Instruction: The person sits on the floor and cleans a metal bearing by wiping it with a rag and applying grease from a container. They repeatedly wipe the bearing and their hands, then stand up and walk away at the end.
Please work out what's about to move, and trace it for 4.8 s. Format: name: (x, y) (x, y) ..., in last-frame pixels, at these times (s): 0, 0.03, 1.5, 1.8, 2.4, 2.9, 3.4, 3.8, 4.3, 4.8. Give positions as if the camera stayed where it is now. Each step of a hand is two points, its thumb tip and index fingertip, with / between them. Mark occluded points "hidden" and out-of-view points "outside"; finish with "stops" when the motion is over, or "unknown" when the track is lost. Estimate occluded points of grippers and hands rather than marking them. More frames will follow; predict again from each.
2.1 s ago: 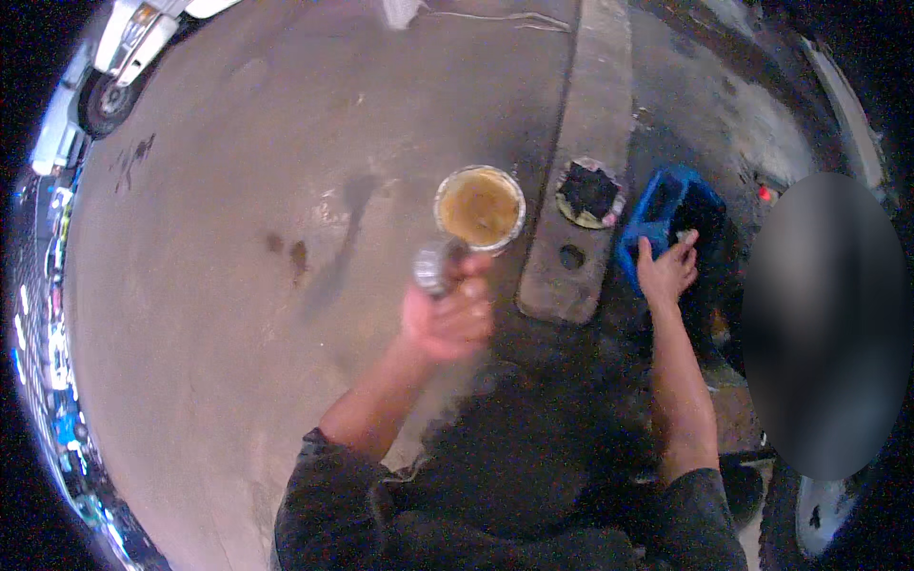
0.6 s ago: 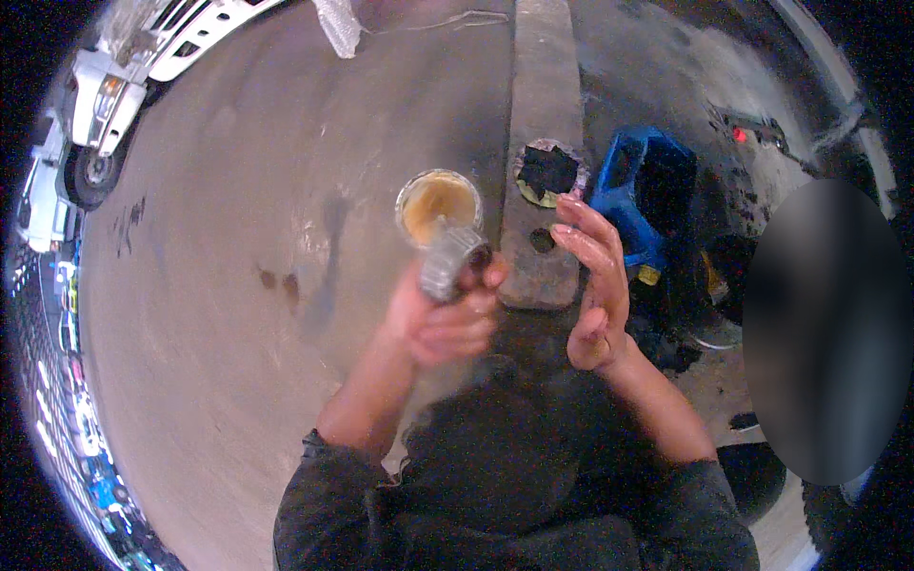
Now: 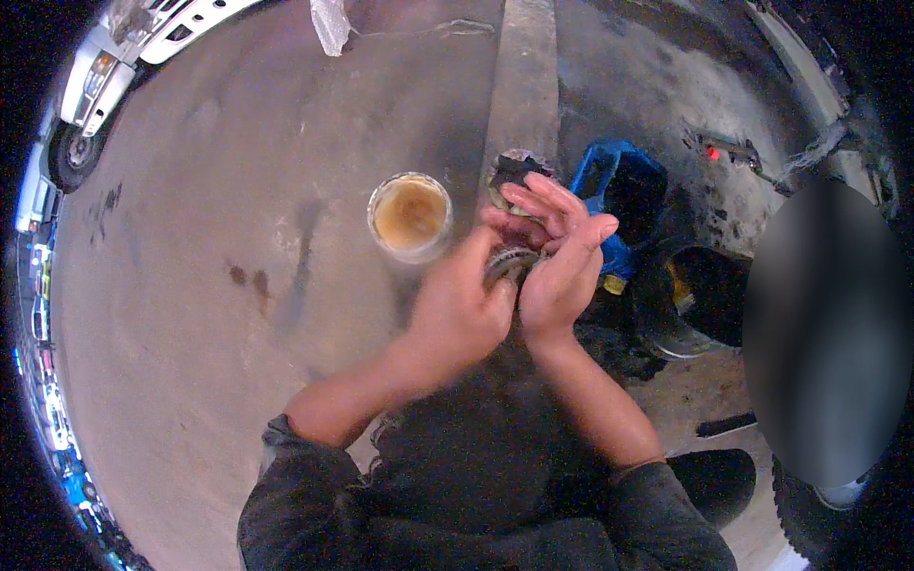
metal tapered roller bearing: (511, 267) (512, 271) (533, 277) (540, 272) (832, 311) outside outside outside outside outside
left hand: (502, 278)/(506, 245) (505, 277)/(510, 244) (515, 273)/(528, 250) (524, 262)/(537, 240) (834, 363)/(824, 310) outside outside outside outside outside
right hand: (613, 217)/(530, 182) (608, 210)/(523, 184) (628, 160)/(518, 154) (597, 188)/(494, 189) (886, 336)/(859, 282) unknown

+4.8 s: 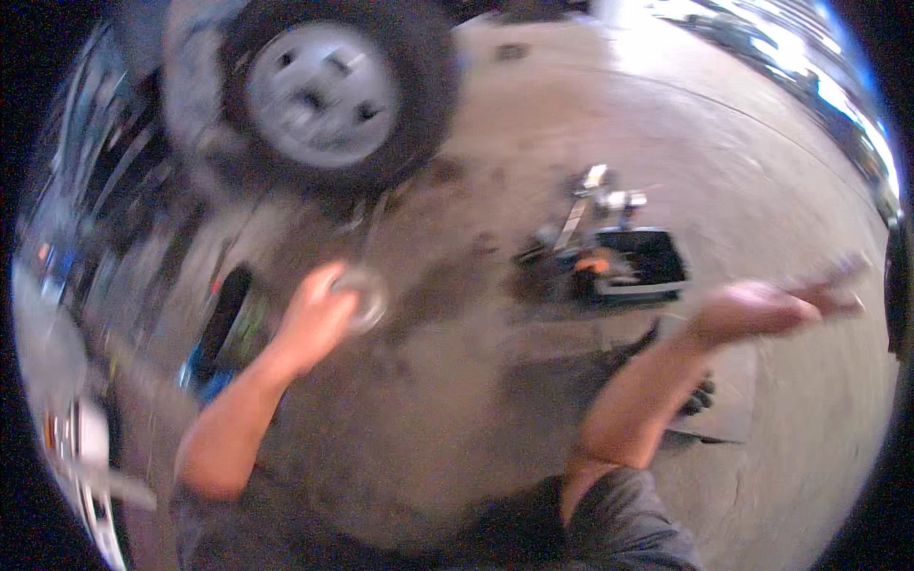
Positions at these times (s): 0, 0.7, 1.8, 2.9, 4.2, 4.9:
metal tapered roller bearing: (357, 300) (194, 356) (177, 439) (205, 513) (179, 496) (178, 463)
left hand: (345, 289)/(356, 272) (196, 370)/(195, 355) (176, 443)/(176, 437) (203, 513)/(205, 512) (176, 496)/(179, 492) (183, 472)/(185, 474)
right hand: (779, 290)/(803, 222) (174, 326)/(191, 325) (147, 408)/(163, 429) (202, 486)/(206, 456) (169, 448)/(178, 457) (182, 461)/(164, 457)

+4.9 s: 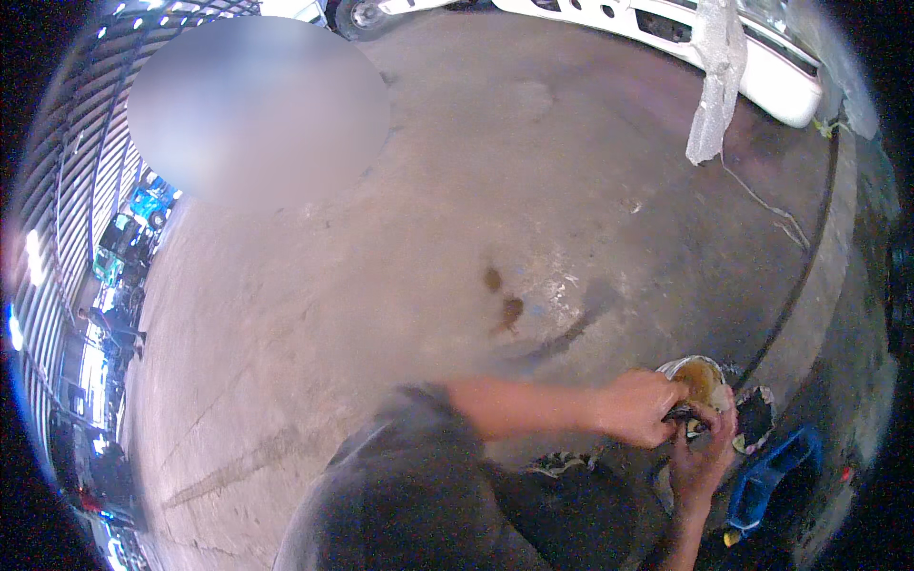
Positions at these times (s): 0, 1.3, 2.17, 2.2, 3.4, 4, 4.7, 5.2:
metal tapered roller bearing: (687, 418) (741, 397) hidden hidden (754, 483) (744, 458) (741, 476) (741, 462)
left hand: (666, 426)/(664, 412) (767, 390)/(765, 392) (781, 509)/(771, 510) (780, 504)/(773, 504) (746, 486)/(767, 473) (749, 448)/(753, 449) (745, 470)/(759, 465) (742, 454)/(751, 451)
right hand: (685, 424)/(712, 392) (798, 510)/(810, 442) outside/(793, 556) outside/(793, 554) (811, 514)/(800, 452) (816, 499)/(811, 403) (820, 459)/(787, 415) (805, 479)/(779, 410)

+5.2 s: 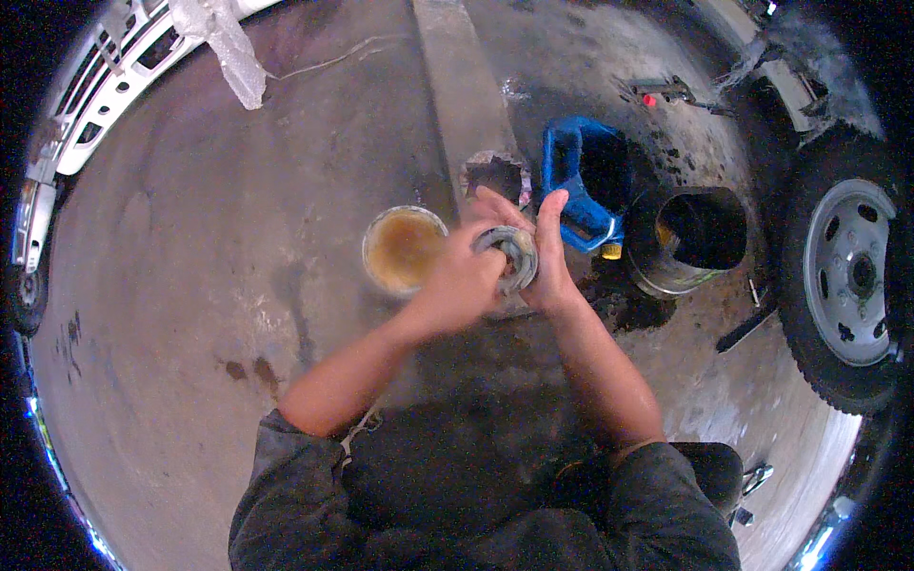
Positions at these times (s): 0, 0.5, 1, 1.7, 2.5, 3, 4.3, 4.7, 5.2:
metal tapered roller bearing: (506, 260) (518, 266) (499, 250) (513, 246) (484, 284) (473, 240) (509, 274) (501, 269) (522, 280)
left hand: (494, 259)/(503, 242) (510, 267)/(521, 237) (498, 248)/(502, 224) (503, 240)/(516, 205) (470, 295)/(474, 278) (470, 238)/(480, 233) (501, 273)/(504, 249) (490, 264)/(499, 241) (509, 269)/(512, 247)
right hand: (574, 193)/(485, 191) (561, 162)/(488, 189) (567, 178)/(487, 188) (576, 158)/(477, 174) (489, 326)/(497, 278) (580, 268)/(495, 227) (602, 174)/(501, 166) (574, 201)/(477, 191) (572, 161)/(487, 186)

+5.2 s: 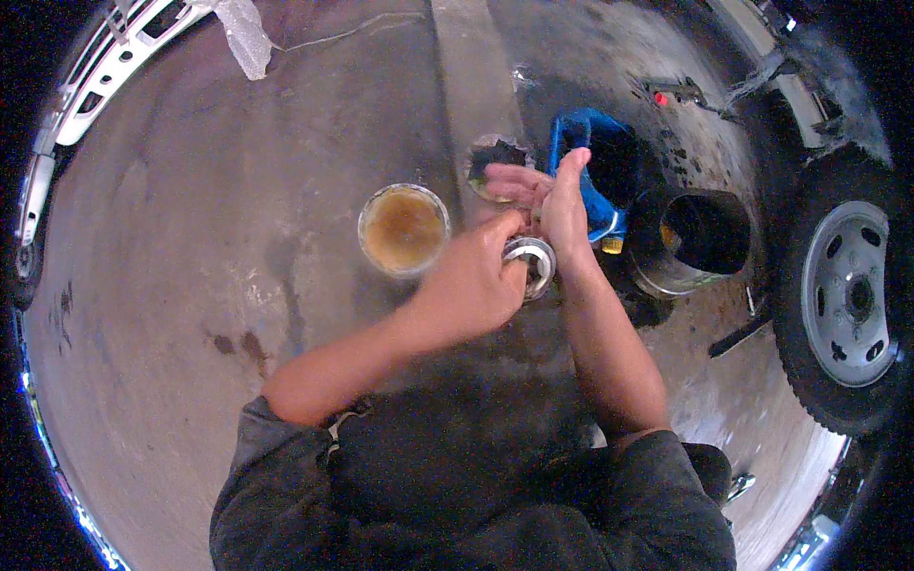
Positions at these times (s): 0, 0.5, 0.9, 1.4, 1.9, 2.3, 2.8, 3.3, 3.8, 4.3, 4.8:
metal tapered roller bearing: (527, 268) (553, 245) (544, 241) (530, 234) (454, 202) (457, 222) (458, 229) (433, 215) (433, 210) (481, 187) (474, 215)
left hand: (514, 257)/(518, 234) (532, 233)/(546, 213) (537, 256)/(539, 225) (519, 223)/(532, 207) (473, 208)/(469, 233) (456, 210)/(481, 246) (433, 205)/(477, 208) (453, 214)/(466, 257) (460, 213)/(458, 251) (475, 193)/(471, 188) (471, 217)/(466, 195)
right hand: (586, 151)/(495, 170) (597, 182)/(490, 173) (622, 151)/(531, 144) (605, 157)/(501, 151) (646, 166)/(545, 143) (637, 187)/(534, 161) (610, 219)/(489, 211) (681, 218)/(557, 222) (601, 189)/(632, 178) (590, 195)/(612, 186) (619, 276)/(630, 265)

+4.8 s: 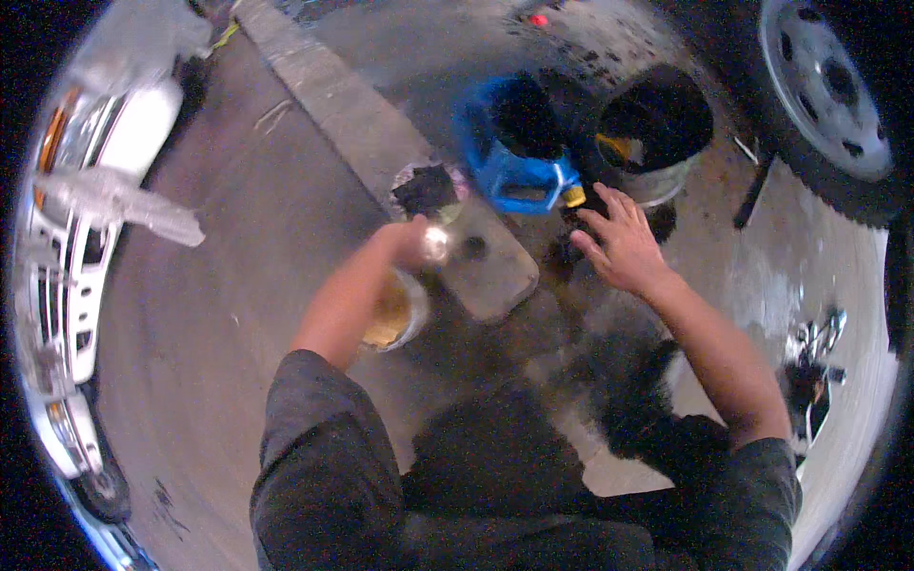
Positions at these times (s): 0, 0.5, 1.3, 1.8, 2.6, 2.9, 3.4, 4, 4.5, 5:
metal tapered roller bearing: (433, 246) (524, 297) hidden hidden hidden hidden hidden hidden hidden hidden
left hand: (431, 250)/(418, 231) (436, 199)/(425, 181) unknown
right hand: (578, 233)/(587, 213) (696, 259)/(646, 258) unknown

